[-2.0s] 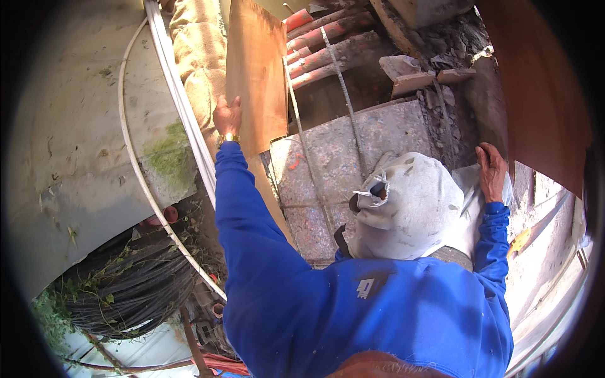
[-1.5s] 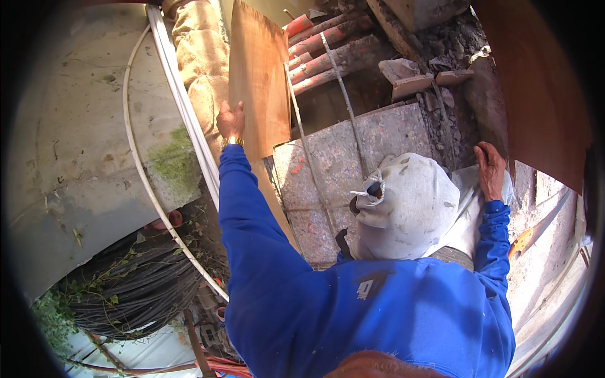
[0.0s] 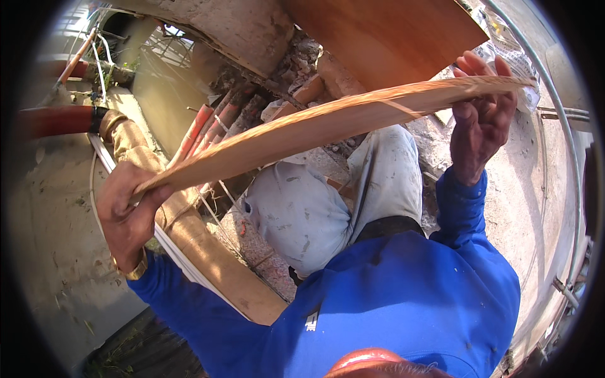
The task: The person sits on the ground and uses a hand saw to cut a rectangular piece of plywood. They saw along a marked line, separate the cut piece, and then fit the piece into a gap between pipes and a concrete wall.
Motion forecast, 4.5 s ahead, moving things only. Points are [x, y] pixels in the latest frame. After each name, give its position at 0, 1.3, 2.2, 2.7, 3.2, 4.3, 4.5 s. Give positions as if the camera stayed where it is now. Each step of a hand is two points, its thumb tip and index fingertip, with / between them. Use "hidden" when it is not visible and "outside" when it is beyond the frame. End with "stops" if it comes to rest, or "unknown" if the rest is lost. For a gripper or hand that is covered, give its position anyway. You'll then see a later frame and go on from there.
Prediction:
notched plywood piece: [317, 128] [334, 85] [222, 177] [214, 188] [216, 183] [221, 174] [221, 172]
left hand: [167, 188]/[155, 179] [273, 197]/[277, 192] [230, 211]/[234, 208] [184, 221]/[163, 226] [179, 209]/[170, 209] [244, 196]/[251, 186] [242, 195]/[251, 185]
right hand: [454, 101]/[496, 67] [493, 69]/[492, 64] [268, 112]/[272, 100] [275, 116]/[280, 103] [260, 116]/[263, 100] [262, 114]/[266, 98] [264, 111]/[268, 95]

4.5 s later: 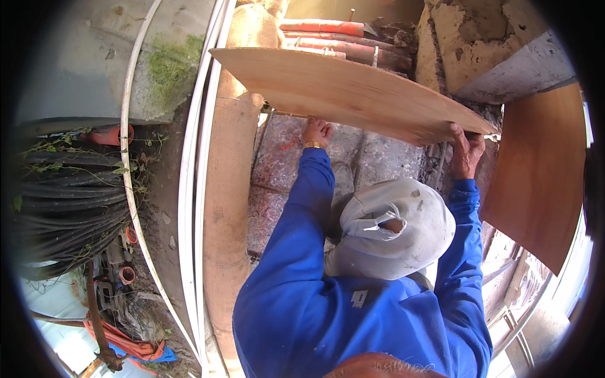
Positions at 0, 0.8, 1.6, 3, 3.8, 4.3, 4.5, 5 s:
notched plywood piece: [350, 93] [345, 94] [457, 128] [483, 165] [478, 158] [476, 154] stops
hand saw with wooden handle: [494, 276] [494, 276] [498, 285] [542, 316] [532, 301] [558, 287] [524, 303] [570, 267]
left hand: [306, 116]/[318, 117] [303, 114]/[317, 115] outside [515, 111]/[491, 98] [507, 102]/[490, 90] [487, 97]/[483, 84] [491, 102]/[484, 86] [480, 109]/[481, 79]
right hand: [454, 124]/[462, 118] [455, 131]/[464, 124] [468, 262]/[472, 268] [480, 275]/[493, 244] [461, 268]/[482, 247] [483, 233]/[497, 211] [462, 280]/[480, 260] [488, 198]/[502, 176]

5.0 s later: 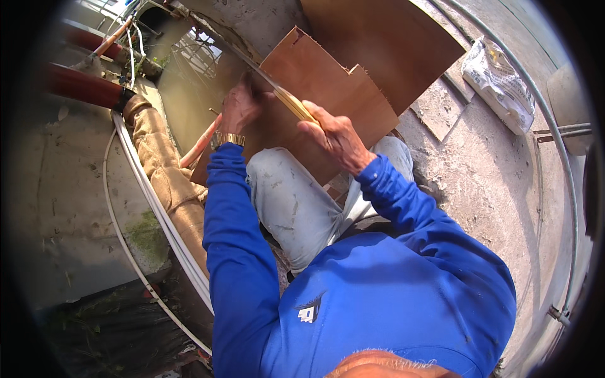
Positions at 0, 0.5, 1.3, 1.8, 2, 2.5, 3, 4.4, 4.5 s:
hand saw with wooden handle: [271, 85] [243, 62] [335, 140] [265, 78] [250, 69] [320, 116] [320, 120] [268, 83] [278, 89]
left hand: [268, 94]/[252, 80] [271, 92]/[255, 73] [257, 72]/[251, 82] [259, 80]/[255, 78] [263, 91]/[257, 76] [274, 87]/[255, 80] [272, 86]/[258, 78] [272, 95]/[256, 79] [271, 92]/[253, 75]
right hand: [303, 132]/[307, 105] [268, 96]/[271, 81] [361, 185]/[363, 152] [298, 120]/[302, 101] [277, 110]/[286, 85] [343, 166]/[347, 138] [344, 164]/[348, 137] [299, 124]/[306, 101] [305, 130]/[311, 107]

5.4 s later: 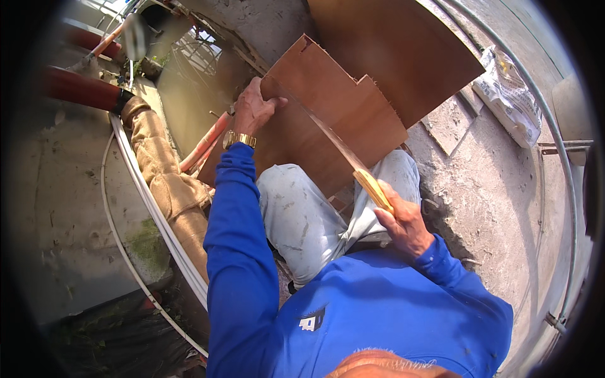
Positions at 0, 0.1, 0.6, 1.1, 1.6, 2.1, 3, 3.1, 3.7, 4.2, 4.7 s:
hand saw with wooden handle: [354, 161] [366, 177] [324, 130] [239, 71] [314, 117] [315, 126] [341, 148] [366, 176] [348, 156] [282, 90] [358, 159]
left hand: [283, 101]/[266, 86] [288, 99]/[268, 84] [283, 95]/[263, 80] [263, 101]/[250, 85] [278, 94]/[263, 81] [280, 99]/[263, 85] [277, 96]/[263, 80] [275, 101]/[261, 86] [278, 100]/[261, 87] [261, 99]/[257, 85] [276, 99]/[261, 87]
right hand: [375, 211]/[380, 180] [389, 226]/[395, 194] [348, 177]/[353, 148] [253, 106]/[267, 90] [339, 164]/[344, 141] [341, 176]/[347, 147] [364, 198]/[369, 166] [392, 229]/[397, 196] [373, 206]/[376, 177] [306, 137]/[313, 112] [381, 206]/[381, 179]

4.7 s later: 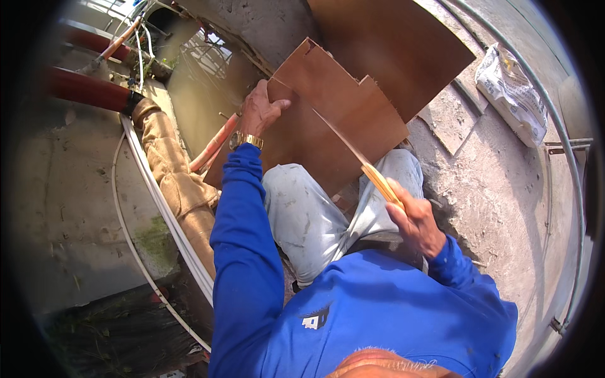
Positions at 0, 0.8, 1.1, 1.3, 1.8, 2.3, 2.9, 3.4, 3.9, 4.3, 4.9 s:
hand saw with wooden handle: [360, 158] [287, 93] [364, 171] [359, 153] [369, 160] [382, 181] [374, 170] [351, 143] [320, 113] [339, 123] [331, 118]
left hand: [282, 101]/[267, 90] [287, 69]/[271, 83] [285, 70]/[269, 89] [293, 65]/[274, 80] [299, 75]/[280, 87] [293, 77]/[278, 90] [294, 77]/[279, 88] [297, 74]/[281, 86] [298, 78]/[282, 89] [300, 68]/[282, 81] [300, 72]/[281, 83]
right hand: [382, 204]/[383, 178] [307, 131]/[313, 109] [387, 224]/[393, 192] [381, 209]/[385, 182] [394, 219]/[392, 199] [406, 237]/[409, 206] [396, 225]/[397, 204] [375, 195]/[377, 169] [340, 157]/[347, 134] [364, 167]/[365, 148] [351, 161]/[355, 139]

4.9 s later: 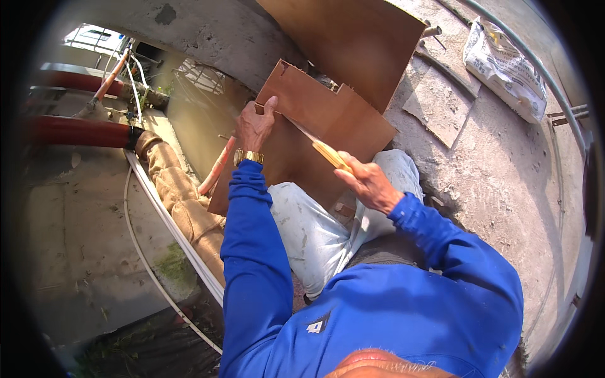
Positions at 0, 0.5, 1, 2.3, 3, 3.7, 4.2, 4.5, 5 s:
hand saw with wooden handle: [311, 138] [353, 178] [368, 196] [350, 177] [425, 192] [317, 158] [310, 160] [279, 134] [254, 119]
left hand: [274, 97]/[261, 110] [271, 104]/[257, 115] [268, 100]/[253, 110] [271, 96]/[257, 104] [268, 101]/[256, 106] [250, 105]/[251, 113] [251, 109]/[252, 113] [251, 108]/[253, 111] [253, 123]/[249, 115]
right hand: [337, 177]/[339, 154] [379, 224]/[380, 197] [390, 243]/[395, 211] [376, 222]/[376, 198] [446, 251]/[444, 222] [351, 203]/[351, 174] [343, 202]/[343, 173] [311, 172]/[311, 149] [284, 149]/[287, 130]

